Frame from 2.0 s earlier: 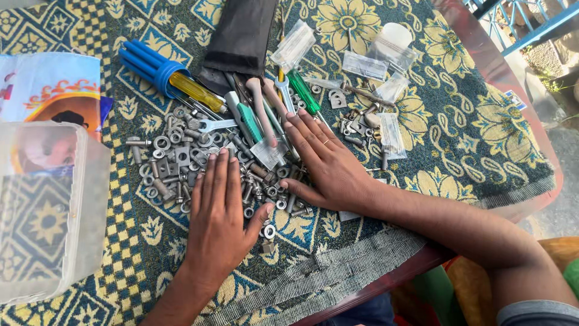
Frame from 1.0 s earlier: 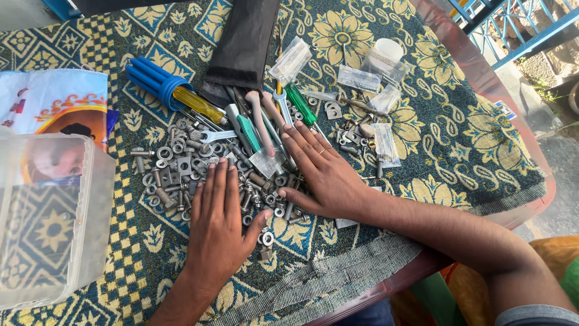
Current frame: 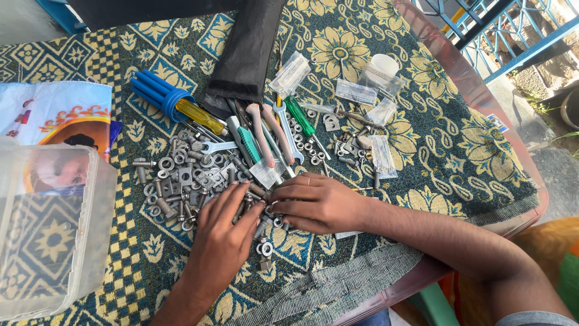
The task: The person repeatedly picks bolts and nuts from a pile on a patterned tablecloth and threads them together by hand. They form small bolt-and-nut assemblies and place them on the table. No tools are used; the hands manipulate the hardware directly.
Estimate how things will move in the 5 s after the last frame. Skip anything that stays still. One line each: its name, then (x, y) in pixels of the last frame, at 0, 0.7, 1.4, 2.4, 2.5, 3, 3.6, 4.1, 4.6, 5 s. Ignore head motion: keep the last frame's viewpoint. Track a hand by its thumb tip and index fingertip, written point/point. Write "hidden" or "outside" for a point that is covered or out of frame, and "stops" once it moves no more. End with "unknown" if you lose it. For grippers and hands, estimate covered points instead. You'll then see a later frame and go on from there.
steel bolt: hidden hidden (247, 216) (264, 221) (270, 224) (279, 232) (275, 230) (274, 230) (275, 234) (276, 235)
steel hex nut: hidden hidden hidden (288, 214) (282, 213) (288, 222) (284, 221) (285, 218) (282, 226) (285, 224)
left hand: (257, 221)/(259, 202) (242, 227)/(238, 202) (242, 225)/(239, 212) (264, 232)/(259, 219) (266, 234)/(262, 222) (273, 242)/(270, 231) stops
right hand: (287, 224)/(275, 208) (295, 223)/(284, 211) (287, 238)/(270, 215) (292, 215)/(284, 207) (292, 216)/(284, 206) (292, 237)/(294, 221) (295, 225)/(286, 219) (296, 228)/(294, 219) (293, 230)/(285, 222) (297, 237)/(283, 209)

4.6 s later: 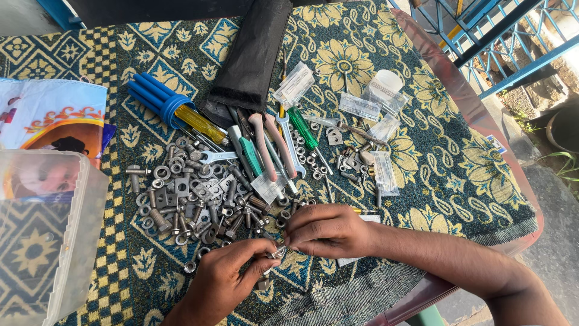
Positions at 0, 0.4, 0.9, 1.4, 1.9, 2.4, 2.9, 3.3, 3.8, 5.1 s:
steel bolt: (277, 253) (278, 253) (278, 251) (275, 248) (275, 248) (280, 253) (283, 251) (283, 251) (281, 252) (269, 261)
steel hex nut: (288, 245) (290, 243) (289, 245) (285, 242) (281, 247) (285, 254) (282, 252) (279, 252) (279, 253) hidden
left hand: (275, 263)/(271, 249) (274, 263)/(271, 247) (272, 260)/(271, 246) (271, 256)/(268, 244) (270, 255)/(264, 249) (274, 259)/(268, 252) (275, 260)/(269, 252) (273, 260)/(267, 251) (274, 260)/(267, 252) (270, 270)/(259, 264)
right hand: (299, 250)/(291, 242) (302, 258)/(288, 227) (298, 236)/(292, 211) (297, 240)/(296, 220) (296, 249)/(296, 240) (301, 261)/(296, 252) (298, 245)/(294, 227) (294, 254)/(290, 231) (289, 254)/(287, 237) (279, 264)/(275, 253)

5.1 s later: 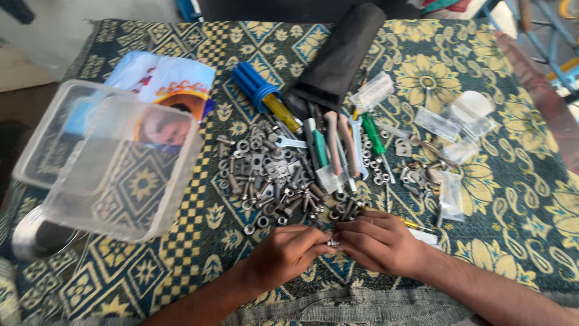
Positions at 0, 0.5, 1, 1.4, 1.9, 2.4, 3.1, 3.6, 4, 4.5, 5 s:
steel bolt: (331, 243) (329, 223) (344, 227) (347, 229) (345, 231) (346, 234) (346, 233) (346, 229) (345, 228) (346, 228) (349, 233)
steel hex nut: hidden (346, 228) (364, 223) (359, 222) (358, 227) (360, 228) (360, 231) (357, 229) (357, 228) (356, 228) (357, 234)
left hand: (330, 251)/(321, 242) (328, 233)/(327, 221) (344, 237)/(344, 223) (343, 241)/(342, 226) (341, 242)/(343, 227) (343, 243)/(345, 227) (340, 241)/(345, 228) (338, 236)/(340, 212) (341, 237)/(341, 216) (340, 238)/(343, 219) (341, 240)/(344, 222)
right hand: (341, 247)/(341, 234) (350, 237)/(352, 217) (363, 233)/(361, 217) (365, 233)/(363, 221) (364, 236)/(359, 223) (368, 251)/(365, 218) (358, 251)/(375, 219) (358, 242)/(365, 225) (359, 237)/(367, 224) (360, 232)/(372, 221) (364, 240)/(371, 216)

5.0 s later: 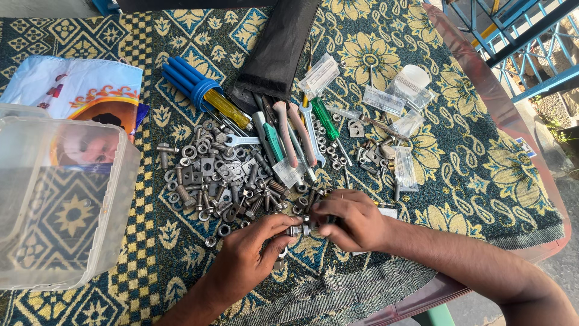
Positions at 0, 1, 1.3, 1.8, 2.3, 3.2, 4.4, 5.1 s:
steel bolt: (298, 231) (299, 232) (299, 233) (297, 234) (293, 221) (283, 220) (294, 231) (295, 228)
left hand: (291, 239)/(291, 221) (294, 241)/(292, 223) (294, 241)/(292, 223) (295, 241)/(293, 227) (286, 236)/(282, 225) (283, 231)/(283, 211) (293, 242)/(293, 225) (294, 240)/(293, 224)
right hand: (314, 233)/(315, 209) (318, 239)/(315, 216) (310, 239)/(315, 224) (307, 236)/(305, 225) (307, 222)/(301, 211) (306, 227)/(306, 215) (311, 237)/(306, 222) (317, 235)/(322, 213)

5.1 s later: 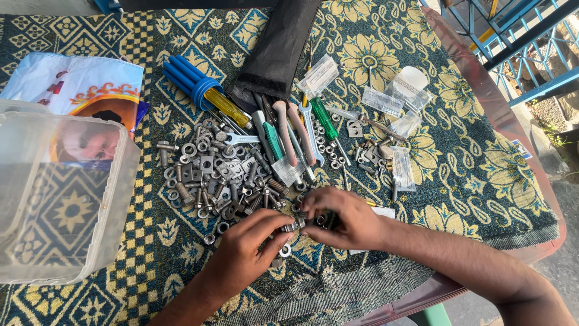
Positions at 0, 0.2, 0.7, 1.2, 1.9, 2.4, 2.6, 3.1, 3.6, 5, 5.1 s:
clear plastic container: (59, 197) (59, 197) (59, 197) (59, 197) (59, 197) (59, 197) (59, 197) (59, 197) (60, 189) (494, 162) (473, 169)
steel bolt: (292, 226) (294, 226) (295, 228) (295, 231) (223, 216) (187, 255) (186, 253) (295, 235) (302, 232) hidden hidden
left hand: (291, 238)/(291, 222) (290, 239)/(291, 223) (291, 240)/(293, 223) (292, 241)/(290, 230) (221, 228)/(213, 216) (190, 273)/(178, 243) (189, 263)/(182, 226) (295, 249)/(292, 224) (161, 198)/(90, 163) (432, 155)/(443, 150) (401, 158)/(417, 145)
right hand: (314, 233)/(320, 212) (308, 220)/(309, 202) (312, 244)/(314, 209) (308, 239)/(300, 223) (299, 231)/(296, 216) (299, 232)/(294, 218) (298, 231)/(294, 218) (300, 254)/(299, 225) (303, 249)/(300, 220) (308, 246)/(301, 230) (306, 242)/(305, 224)

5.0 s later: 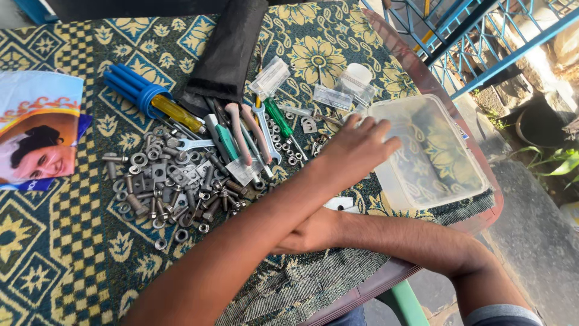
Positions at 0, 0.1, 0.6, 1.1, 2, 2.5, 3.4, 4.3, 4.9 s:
clear plastic container: (430, 152) (413, 161) stops
steel bolt: hidden hidden (250, 227) (34, 254) (45, 263) stops
steel bolt: hidden hidden hidden hidden hidden hidden (197, 222) (234, 232) (246, 238)
left hand: (379, 151)/(388, 145) (348, 156)/(360, 142) (261, 237)/(254, 208) (65, 248)/(38, 250) (153, 202)/(164, 191) (170, 234)/(169, 213) (199, 230)/(190, 227) (233, 240)/(232, 230) (243, 249)/(241, 239)
right hand: (270, 251)/(261, 236) (268, 248)/(263, 229) (251, 246)/(265, 225) (249, 246)/(246, 218) (253, 228)/(246, 217) (250, 230)/(242, 220) (277, 199)/(262, 193) (267, 232)/(253, 225) (262, 239)/(254, 228)

